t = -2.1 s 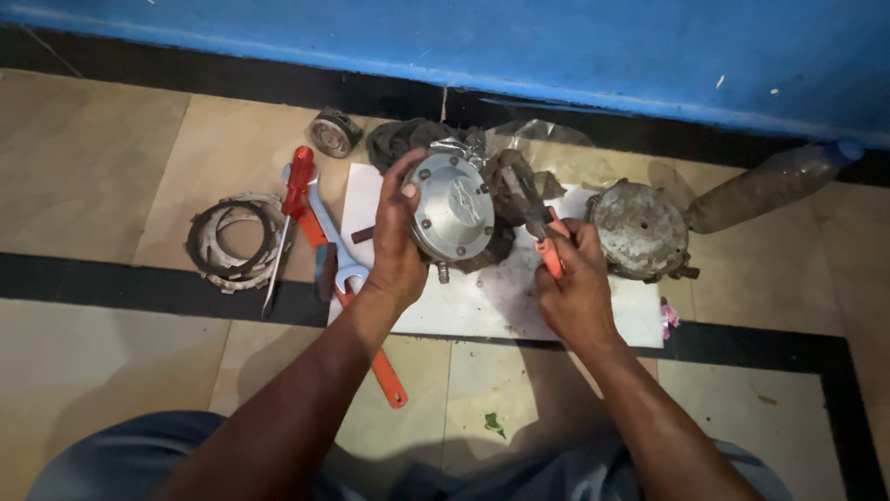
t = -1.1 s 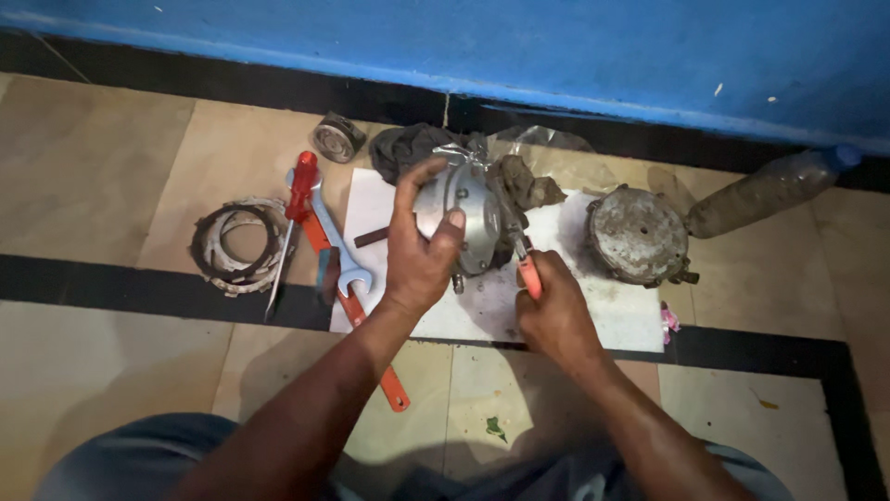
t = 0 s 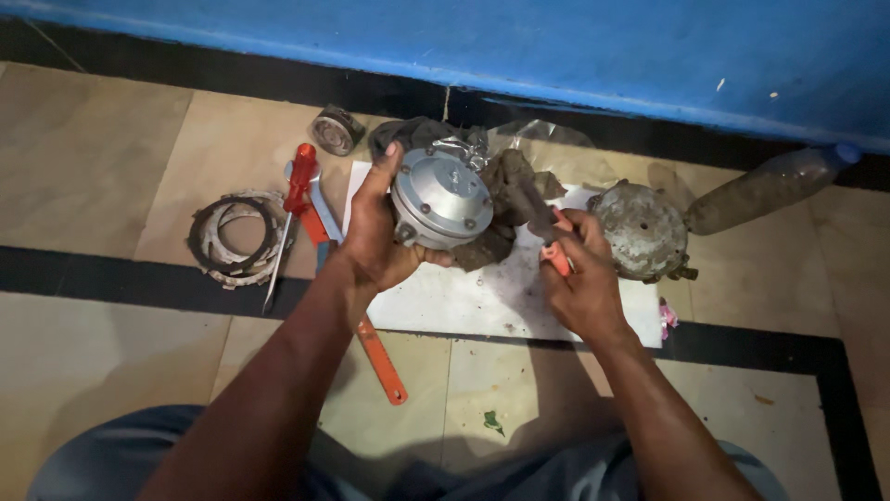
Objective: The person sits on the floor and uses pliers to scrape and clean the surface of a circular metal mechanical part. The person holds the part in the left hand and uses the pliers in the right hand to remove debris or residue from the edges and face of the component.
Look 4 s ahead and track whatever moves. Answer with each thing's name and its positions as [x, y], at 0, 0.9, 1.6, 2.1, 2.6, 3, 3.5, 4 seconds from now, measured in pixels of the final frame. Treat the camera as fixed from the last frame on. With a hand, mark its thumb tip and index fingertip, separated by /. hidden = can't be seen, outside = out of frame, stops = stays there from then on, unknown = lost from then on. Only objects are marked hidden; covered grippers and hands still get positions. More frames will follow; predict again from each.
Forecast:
round silver metal housing: [439, 200] [434, 178] [444, 180] [430, 168] [415, 168] [423, 173] [434, 177] [448, 176]
orange-handled pliers: [547, 232] [525, 259] [521, 254] [510, 263] [507, 257] [518, 252] [516, 260] [496, 271]
left hand: [387, 143]/[453, 164] [419, 172]/[458, 189] [428, 161]/[471, 201] [443, 168]/[451, 175] [424, 161]/[386, 154] [424, 156]/[445, 175] [431, 160]/[462, 194] [485, 237]/[419, 126]
right hand: [546, 261]/[537, 229] [529, 281]/[517, 243] [525, 273]/[517, 245] [521, 286]/[514, 263] [520, 295]/[508, 255] [528, 286]/[519, 247] [524, 282]/[513, 241] [486, 302]/[482, 294]

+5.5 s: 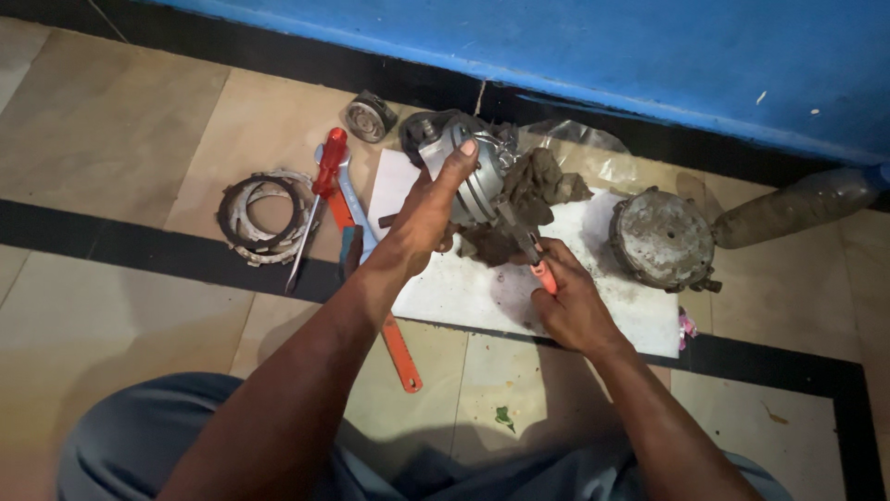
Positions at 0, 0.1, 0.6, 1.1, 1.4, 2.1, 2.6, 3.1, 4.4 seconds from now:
round silver metal housing: [466, 174] [465, 174] [466, 176] [462, 173] [450, 158] [399, 170] [455, 183] [458, 184] [433, 178]
orange-handled pliers: [534, 256] [533, 256] [533, 257] [528, 256] [516, 257] [505, 272] [531, 258] stops
left hand: [461, 151]/[459, 166] [463, 148]/[452, 158] [462, 151]/[464, 173] [464, 152]/[451, 153] [491, 169]/[432, 143] [397, 139]/[362, 126] [453, 146]/[438, 140] [457, 151]/[423, 149] [432, 147]/[406, 138]
right hand: [545, 294]/[518, 258] [543, 294]/[519, 257] [542, 294]/[513, 257] [536, 286]/[535, 246] [513, 294]/[510, 282] [516, 322]/[502, 302] [538, 293]/[513, 256] [535, 296]/[518, 269] [538, 299]/[511, 258]

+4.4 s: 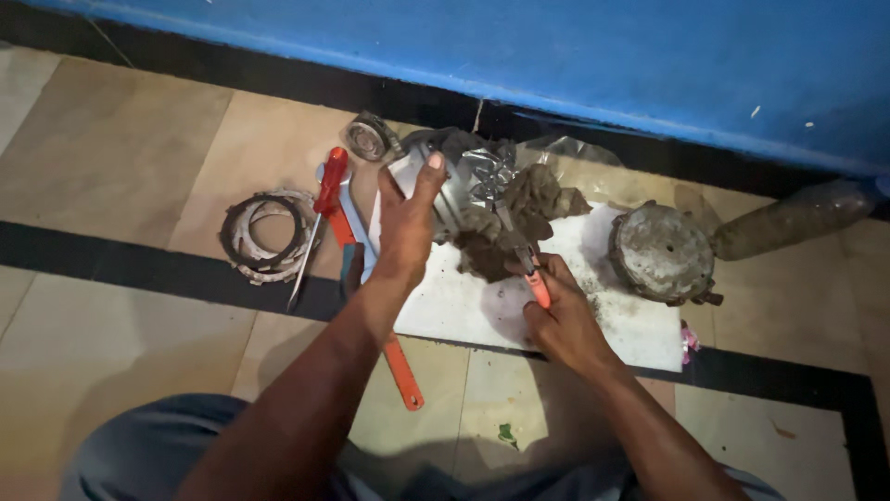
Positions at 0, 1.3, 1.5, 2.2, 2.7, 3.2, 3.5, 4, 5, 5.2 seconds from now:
round silver metal housing: [434, 192] [457, 187] [449, 196] [467, 207] [462, 195] [471, 217] [469, 217] [473, 222] [457, 188] [451, 188]
left hand: [432, 163]/[408, 154] [477, 168]/[423, 157] [450, 159]/[406, 172] [473, 167]/[421, 187] [484, 174]/[428, 181] [471, 164]/[438, 199] [469, 159]/[449, 193] [467, 165]/[488, 202] [475, 166]/[430, 171] [469, 165]/[427, 171]
right hand: [538, 311]/[511, 270] [524, 302]/[527, 286] [527, 300]/[513, 286] [513, 296]/[506, 293] [512, 300]/[505, 294] [526, 312]/[510, 282] [525, 298]/[518, 292] [533, 301]/[526, 284] [519, 303]/[512, 296] [519, 309]/[508, 289]

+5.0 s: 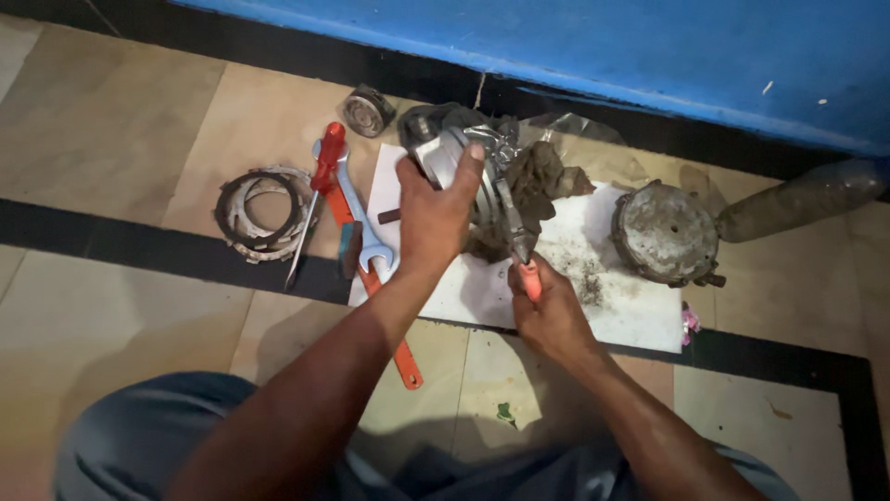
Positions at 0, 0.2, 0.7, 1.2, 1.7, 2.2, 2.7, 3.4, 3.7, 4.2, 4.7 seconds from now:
round silver metal housing: [458, 173] [452, 172] [459, 173] [471, 207] [447, 170] [471, 197] [454, 189] [467, 203] [452, 200] [456, 204] [464, 204]
orange-handled pliers: [523, 257] [521, 256] [526, 260] [531, 257] [516, 258] [528, 259] [547, 242] [543, 241] [542, 253] [530, 255] [545, 250]
left hand: [477, 149]/[430, 154] [471, 147]/[427, 154] [487, 155]/[421, 155] [465, 151]/[492, 185] [484, 164]/[419, 145] [467, 139]/[459, 172] [434, 146]/[417, 162] [486, 216]/[455, 164] [463, 203]/[441, 153] [470, 211]/[454, 159] [469, 212]/[456, 162]
right hand: [520, 291]/[514, 284] [521, 297]/[510, 277] [525, 298]/[519, 287] [535, 288]/[526, 266] [512, 300]/[508, 293] [532, 291]/[532, 280] [535, 277]/[532, 270] [541, 281]/[539, 278] [549, 295]/[535, 267] [547, 295]/[529, 256] [576, 289]/[556, 251]

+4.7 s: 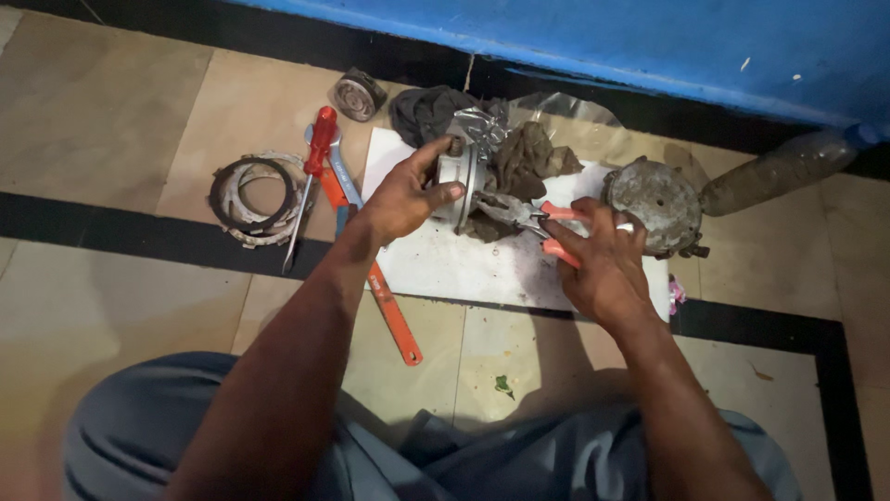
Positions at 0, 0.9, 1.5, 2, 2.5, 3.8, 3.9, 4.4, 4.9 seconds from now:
orange-handled pliers: [537, 225] [541, 258] [536, 241] [534, 224] [539, 252] [532, 235] [531, 233] [522, 256] [530, 245]
left hand: [461, 190]/[447, 141] [452, 173]/[464, 114] [469, 209]/[486, 152] [469, 216]/[485, 158] [462, 215]/[489, 160] [462, 214]/[491, 157] [463, 215]/[489, 157] [463, 215]/[494, 155] [472, 211]/[490, 154]
right hand: [567, 262]/[547, 227] [551, 282]/[545, 256] [556, 287]/[545, 244] [554, 266]/[541, 226] [539, 286]/[537, 255] [549, 280]/[539, 237] [547, 280]/[536, 237] [519, 296]/[513, 259] [535, 290]/[534, 249]

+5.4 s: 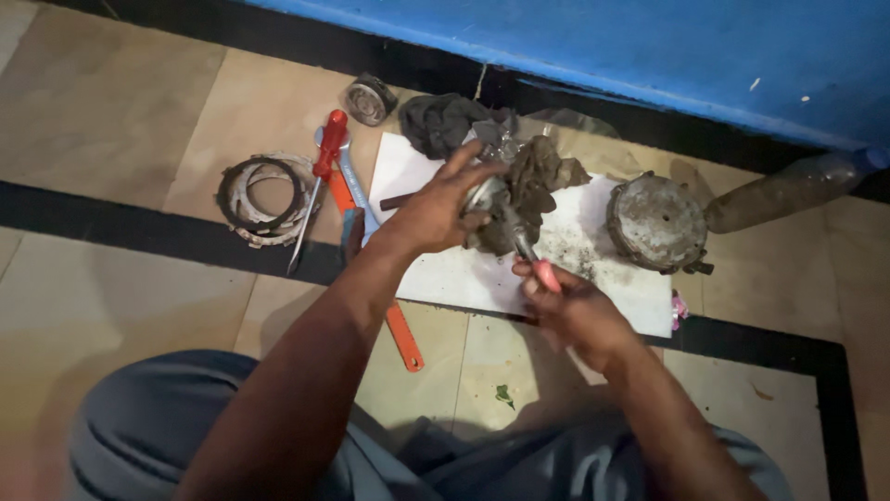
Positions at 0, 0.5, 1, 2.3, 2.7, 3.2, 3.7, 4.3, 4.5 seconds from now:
orange-handled pliers: [533, 257] [544, 243] [532, 258] [522, 266] [539, 238] [515, 256] [550, 243] [540, 241] [541, 239]
left hand: [484, 223]/[506, 167] [475, 220]/[505, 159] [474, 221]/[501, 158] [472, 213]/[505, 152] [478, 208]/[506, 147] [470, 218]/[503, 154] stops
right hand: [525, 291]/[522, 268] [548, 288]/[548, 246] [538, 298]/[531, 261] [529, 300]/[516, 278] [555, 283]/[548, 239] [524, 299]/[504, 276] [556, 273]/[559, 244] [580, 288]/[552, 238] [581, 292]/[555, 241]

